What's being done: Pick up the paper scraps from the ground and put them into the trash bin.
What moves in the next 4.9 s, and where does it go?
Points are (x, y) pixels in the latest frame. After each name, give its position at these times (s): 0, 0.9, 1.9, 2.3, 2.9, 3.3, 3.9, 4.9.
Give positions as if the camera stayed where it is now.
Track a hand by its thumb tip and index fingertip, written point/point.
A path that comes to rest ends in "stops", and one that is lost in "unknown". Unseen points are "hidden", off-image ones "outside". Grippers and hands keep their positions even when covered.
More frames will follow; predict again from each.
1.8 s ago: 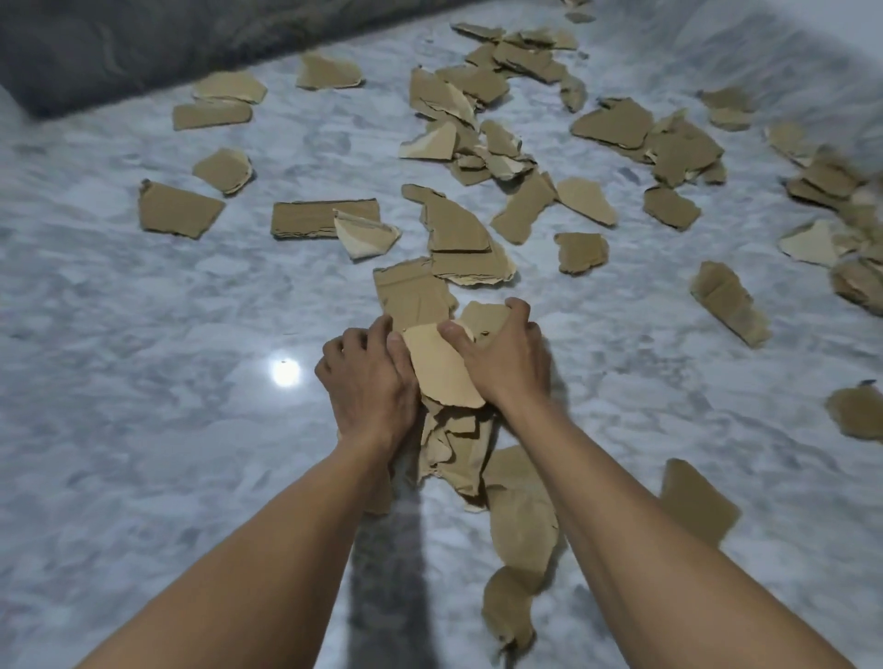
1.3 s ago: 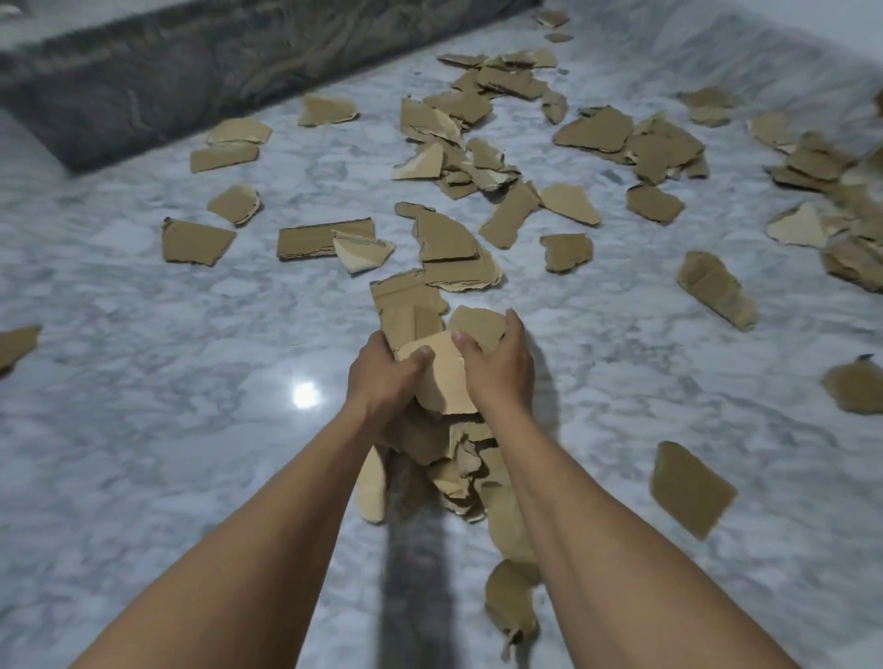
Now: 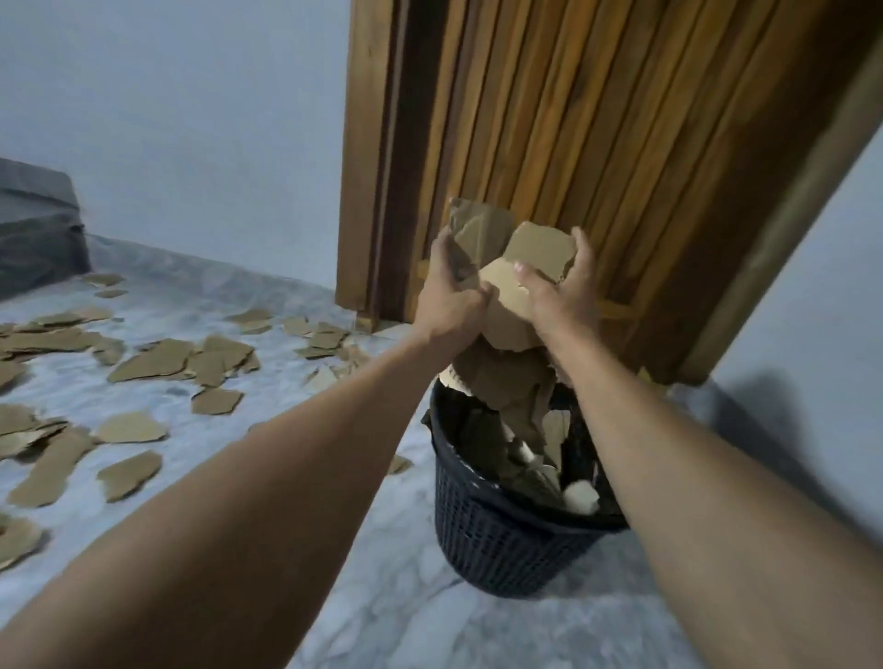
bunch of brown cardboard scraps: (508, 290) (498, 466) hidden hidden hidden hidden hidden hidden
left hand: (487, 287)/(459, 229) outside/(76, 626) outside unknown
right hand: (519, 263)/(579, 229) (219, 484)/(255, 441) outside outside outside outside outside outside

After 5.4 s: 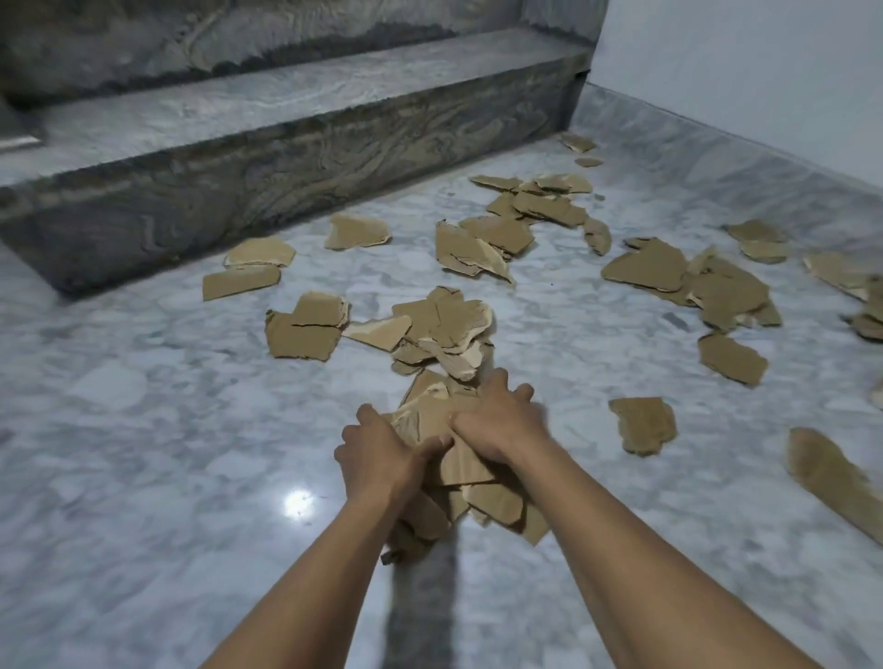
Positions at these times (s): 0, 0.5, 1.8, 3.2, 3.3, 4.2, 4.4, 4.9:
bunch of brown cardboard scraps: (448, 448) (475, 472) hidden hidden hidden hidden hidden hidden
bunch of brown cardboard scraps: (697, 283) (697, 283) (697, 283) (730, 301) (732, 293) (768, 303) (769, 312) (752, 319)
left hand: (452, 432)/(378, 417) (478, 443)/(419, 422) unknown
right hand: (453, 421)/(488, 383) (493, 462)/(504, 407) unknown

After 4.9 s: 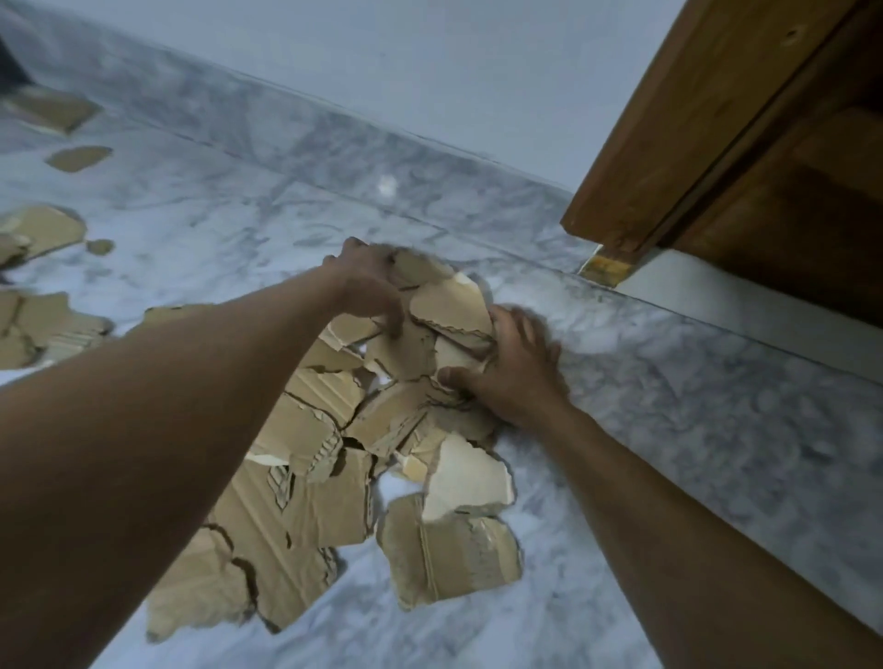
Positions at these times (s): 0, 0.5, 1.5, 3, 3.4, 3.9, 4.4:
black plastic trash bin: outside outside outside outside outside outside (775, 547)
bunch of brown cardboard scraps: (400, 372) (313, 437) (200, 455) hidden hidden hidden hidden
left hand: (401, 331)/(389, 256) (285, 456)/(163, 418) (211, 473)/(161, 411) unknown
right hand: (439, 369)/(488, 303) (381, 336)/(404, 305) (241, 454)/(276, 348) unknown

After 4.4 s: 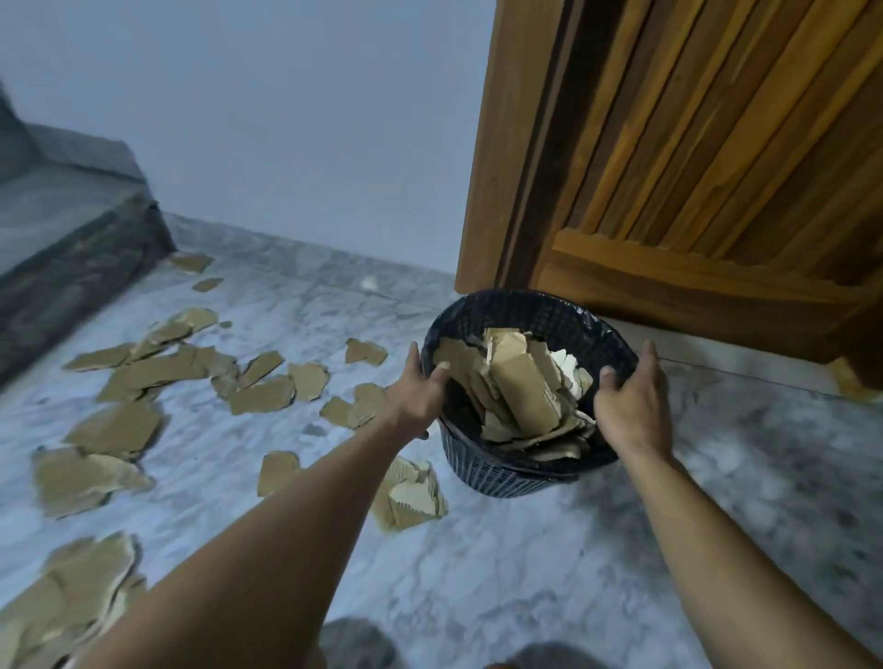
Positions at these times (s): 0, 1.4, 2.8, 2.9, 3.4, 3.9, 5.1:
black plastic trash bin: (524, 393) (519, 417) stops
bunch of brown cardboard scraps: (345, 414) (320, 418) (314, 445) (308, 445) (281, 446) (304, 455) (528, 380)
left hand: (445, 362)/(416, 339) (280, 404)/(253, 391) (264, 403)/(247, 389) (248, 403)/(245, 394) (256, 417)/(220, 405) (231, 466)/(243, 425) (480, 307)/(474, 294)
right hand: (610, 365)/(654, 340) (299, 403)/(327, 370) (315, 413)/(363, 376) (286, 420)/(330, 373) (268, 423)/(283, 375) (298, 440)/(293, 413) (589, 312)/(599, 271)

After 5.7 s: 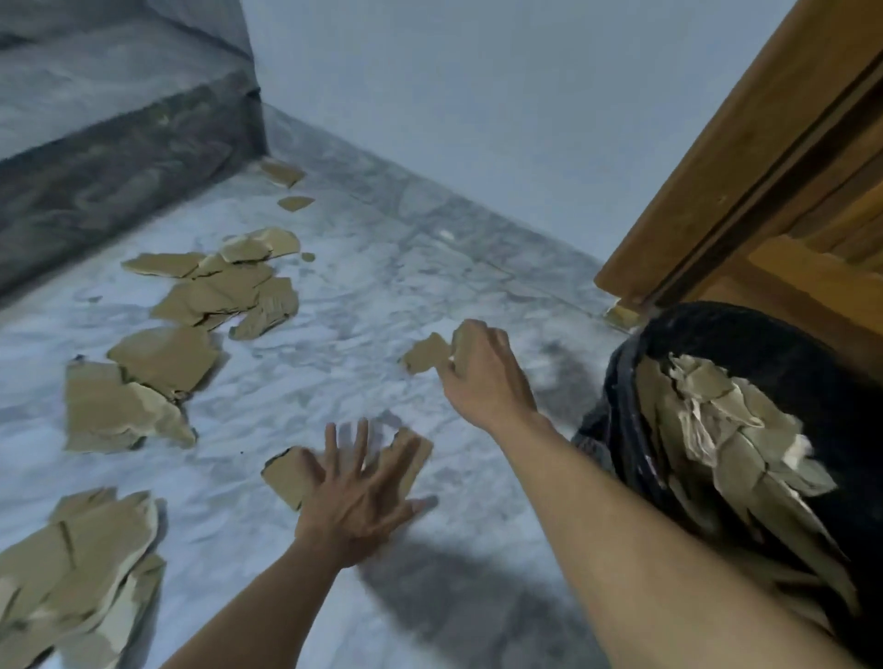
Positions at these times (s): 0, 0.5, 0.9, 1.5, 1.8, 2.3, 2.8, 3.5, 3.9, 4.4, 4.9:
handful of brown cardboard scraps: (138, 386) (165, 381) (123, 386) (99, 389) (91, 404) (125, 399) (141, 413) (193, 338) (520, 286) (785, 476) (785, 476)
handful of brown cardboard scraps: (228, 283) (228, 283) (234, 266) (233, 283) (232, 304) (246, 334) (248, 349) (353, 309) (771, 288) (851, 476) (851, 476)
left hand: (422, 495)/(406, 432) (291, 373)/(246, 323) (230, 328)/(168, 316) (203, 330)/(96, 322) (178, 349)/(91, 350) (170, 348)/(90, 364) (173, 386)/(97, 394) (236, 334)/(135, 239) (601, 267)/(487, 122) (774, 326)/(707, 299) (399, 425)/(351, 383)
right hand: (440, 355)/(461, 328) (351, 328)/(357, 294) (224, 257)/(251, 213) (208, 294)/(205, 258) (202, 327)/(208, 279) (210, 348)/(240, 304) (211, 355)/(248, 319) (304, 285)/(322, 212) (776, 201)/(858, 81) outside (509, 374)/(521, 312)

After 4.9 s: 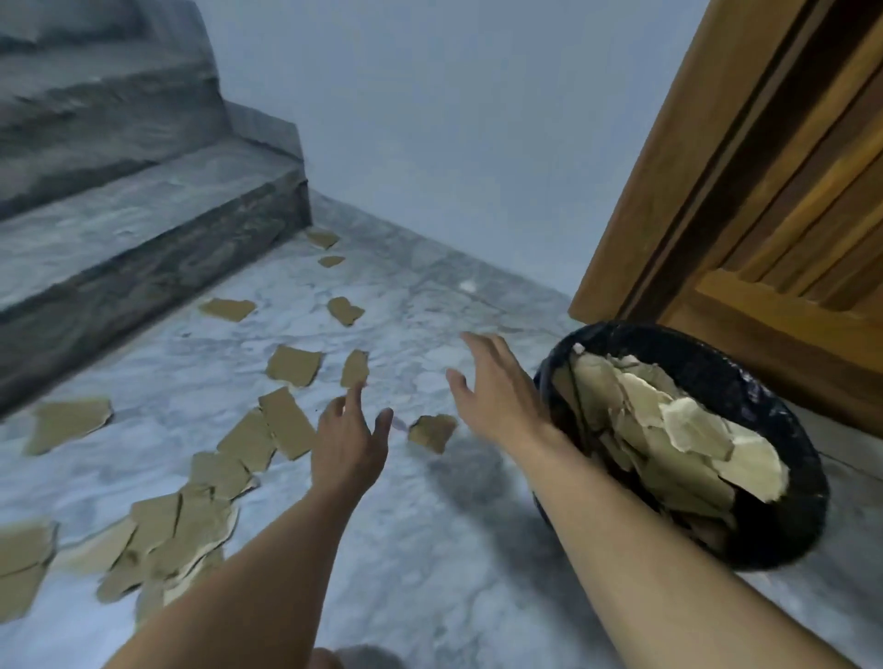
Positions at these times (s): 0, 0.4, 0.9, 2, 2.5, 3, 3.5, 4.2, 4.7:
handful of brown cardboard scraps: (265, 430) (260, 415) (262, 368) (253, 352) (252, 351) (221, 411) (231, 443) (256, 458) (326, 373)
handful of brown cardboard scraps: (432, 432) (404, 419) (342, 338) (312, 258) (256, 288) (275, 349) (326, 402) (333, 416) (420, 348)
left hand: (387, 407)/(356, 381) (342, 412)/(287, 392) (306, 364)/(277, 347) (283, 348)/(265, 339) (284, 345)/(265, 339) (249, 402)/(243, 380) (277, 416)/(242, 415) (293, 431)/(266, 423) (344, 364)/(340, 372)
right hand: (450, 364)/(464, 326) (370, 407)/(413, 379) (318, 351)/(345, 312) (287, 265)/(310, 236) (220, 289)/(234, 270) (275, 351)/(256, 337) (311, 417)/(330, 390) (326, 428)/(335, 381) (417, 360)/(424, 308)

